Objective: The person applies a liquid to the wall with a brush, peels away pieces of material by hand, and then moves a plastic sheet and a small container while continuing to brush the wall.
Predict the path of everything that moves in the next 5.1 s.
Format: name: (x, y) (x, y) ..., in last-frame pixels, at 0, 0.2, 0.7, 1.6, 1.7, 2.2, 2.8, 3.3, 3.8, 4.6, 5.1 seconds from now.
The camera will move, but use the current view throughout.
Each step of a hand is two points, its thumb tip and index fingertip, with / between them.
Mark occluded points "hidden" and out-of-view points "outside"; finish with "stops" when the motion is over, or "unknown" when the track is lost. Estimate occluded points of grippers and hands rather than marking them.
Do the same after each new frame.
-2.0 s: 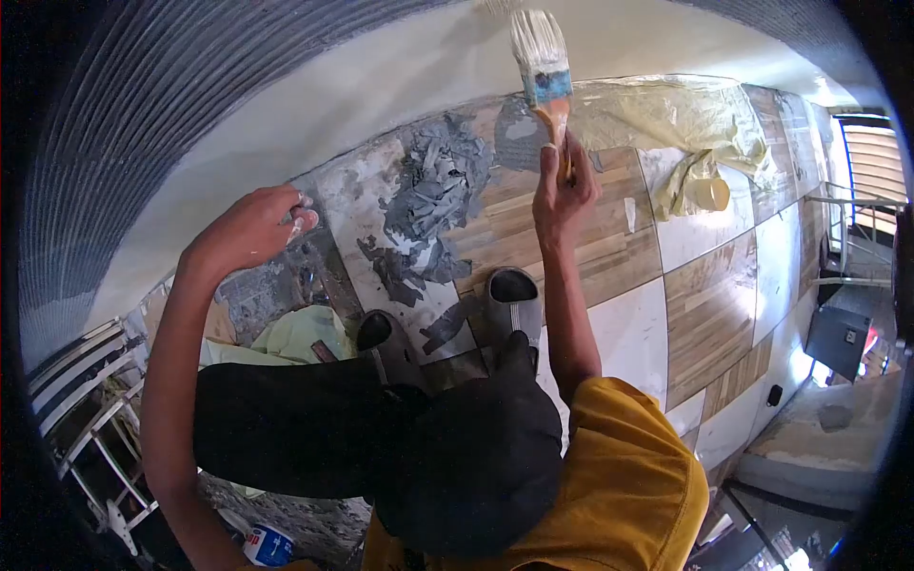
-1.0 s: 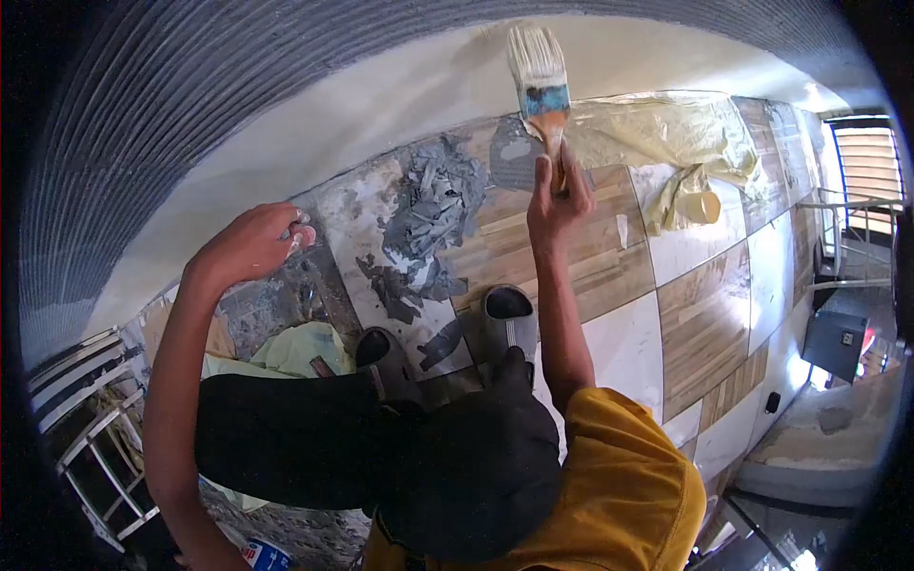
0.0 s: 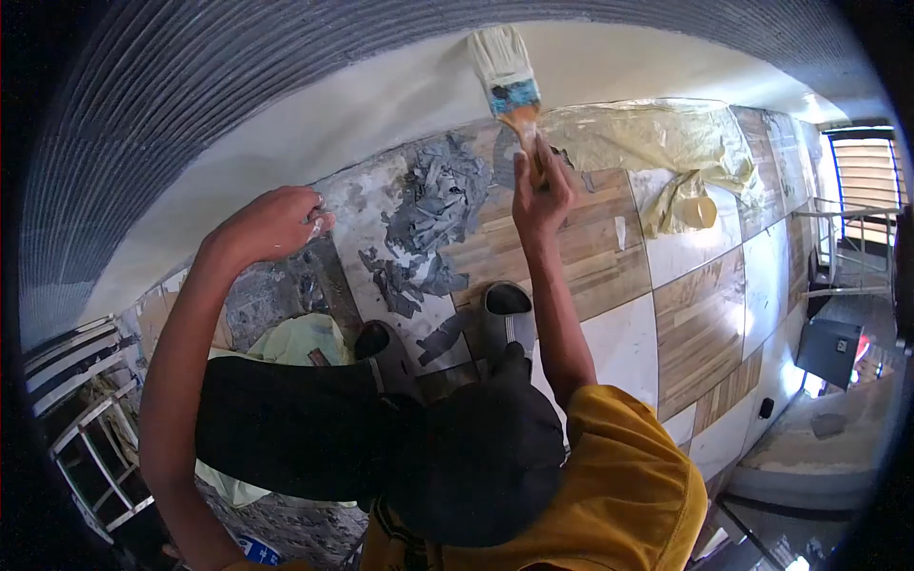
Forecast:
paintbrush with wooden handle: (513, 97) (496, 132) (514, 146) (516, 160) (511, 154) (504, 117) (545, 139) (511, 119) (479, 114) (542, 174) (586, 202)
left hand: (330, 221)/(307, 218) (328, 229)/(310, 227) (313, 222)/(303, 220) (373, 184)/(352, 183) (386, 182)/(363, 180) (390, 172)/(365, 173) (391, 172)/(372, 172) (385, 173)/(364, 174) (382, 178)/(360, 179) (442, 188)/(454, 157) (469, 204)/(463, 173)
right hand: (525, 155)/(540, 136) (511, 178)/(524, 161) (527, 183)/(535, 173) (533, 192)/(534, 207) (530, 179)/(530, 194) (521, 145)/(521, 156) (566, 193)/(552, 200) (516, 174)/(527, 162) (484, 157)/(491, 153) (547, 214)/(554, 210) (586, 240)/(594, 233)

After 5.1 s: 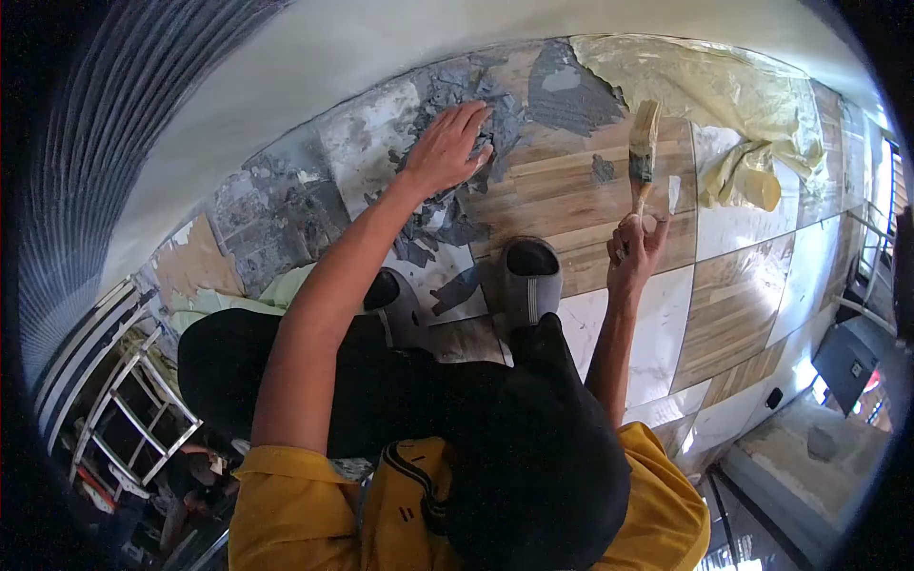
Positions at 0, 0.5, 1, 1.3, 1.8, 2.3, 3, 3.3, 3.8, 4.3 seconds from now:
paintbrush with wooden handle: (641, 168) (633, 169) (668, 183) (697, 191) (679, 217) (689, 247) (744, 299) (740, 285) (722, 275) (683, 255)
pile of gray paint peelings: (457, 150) (461, 180) (475, 210) (475, 210) (434, 256) (428, 268) (406, 228) stops
flat gray peeled paint piece: (571, 91) (571, 91) (590, 100) (577, 106) (487, 169) (447, 232) hidden hidden hidden hidden
yellowish plastic sheet: (710, 87) (710, 87) (710, 87) (710, 87) (710, 87) (710, 87) (723, 101) (698, 101) (633, 101) (598, 103)
left hand: (493, 148)/(486, 109) (476, 163)/(475, 126) (571, 111)/(583, 80) (548, 139)/(558, 106) (465, 220)/(470, 183) (455, 199)/(461, 173) (595, 113)/(613, 94) (554, 129)/(577, 103) (446, 155)/(466, 119) (389, 170)/(405, 137)
right hand: (635, 217)/(645, 208) (627, 221)/(641, 212) (656, 236)/(669, 231) (682, 245)/(693, 241) (661, 272)/(675, 261) (671, 296)/(684, 288) (714, 337)/(724, 335) (711, 329)/(721, 325) (698, 322)/(706, 315) (657, 313)/(672, 296)

